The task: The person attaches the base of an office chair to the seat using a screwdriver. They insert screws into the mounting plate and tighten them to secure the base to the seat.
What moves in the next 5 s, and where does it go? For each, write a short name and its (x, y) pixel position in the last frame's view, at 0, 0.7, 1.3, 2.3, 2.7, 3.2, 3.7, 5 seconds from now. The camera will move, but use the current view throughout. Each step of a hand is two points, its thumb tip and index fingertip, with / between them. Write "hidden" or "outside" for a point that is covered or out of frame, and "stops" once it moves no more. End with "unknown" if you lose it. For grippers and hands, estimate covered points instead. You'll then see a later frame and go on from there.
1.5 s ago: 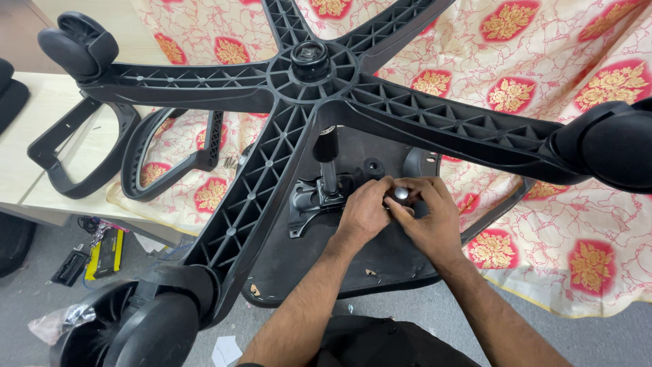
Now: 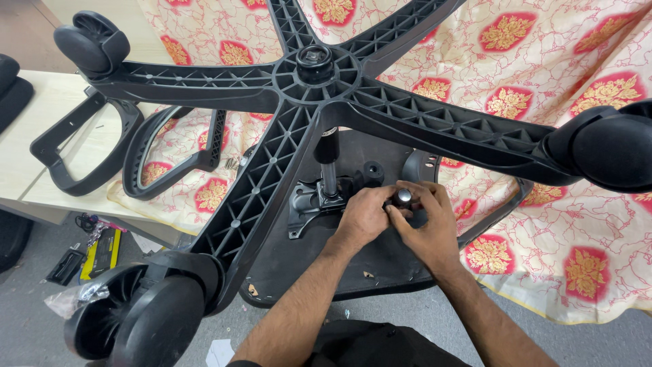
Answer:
red and black screwdriver: (403, 198) (406, 196) (407, 195) (404, 186) (353, 199) (351, 222) (352, 225) (320, 253)
left hand: (408, 210)/(404, 197) (399, 206)/(399, 187) (403, 206)/(401, 191) (406, 198)/(401, 179) (361, 196)/(349, 181) (363, 220)/(353, 222) (366, 228)/(357, 233) (315, 230)/(317, 236)
right hand: (393, 210)/(403, 183) (398, 204)/(404, 180) (401, 202)/(403, 182) (417, 197)/(411, 168) (400, 203)/(403, 194) (382, 218)/(389, 217) (387, 218)/(385, 207) (325, 268)/(326, 256)

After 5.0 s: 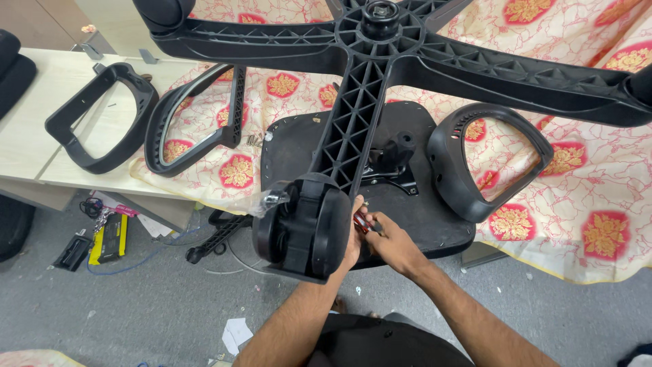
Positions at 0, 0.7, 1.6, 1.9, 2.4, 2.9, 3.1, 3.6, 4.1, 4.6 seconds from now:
red and black screwdriver: (362, 222) (375, 228) (320, 203) (293, 193) (283, 194) (289, 191) (293, 196) (293, 212) (336, 228) (371, 240)
small metal screw: hidden hidden (305, 212) (274, 195) (251, 167) hidden hidden hidden hidden hidden
left hand: (357, 200)/(358, 206) (345, 228)/(356, 222) (304, 214)/(306, 217) (275, 201)/(279, 202) (254, 174)/(256, 173) (266, 176)/(274, 173) (295, 196)/(301, 199) (301, 212)/(304, 218) (351, 227)/(342, 234) (388, 241)/(378, 247)
right hand: (368, 235)/(366, 225) (366, 240)/(361, 236) (305, 211)/(307, 208) (279, 200)/(283, 197) (270, 199)/(274, 198) (281, 194)/(286, 197) (288, 198)/(289, 188) (307, 221)/(304, 214) (420, 218)/(411, 214) (490, 188)/(472, 192)

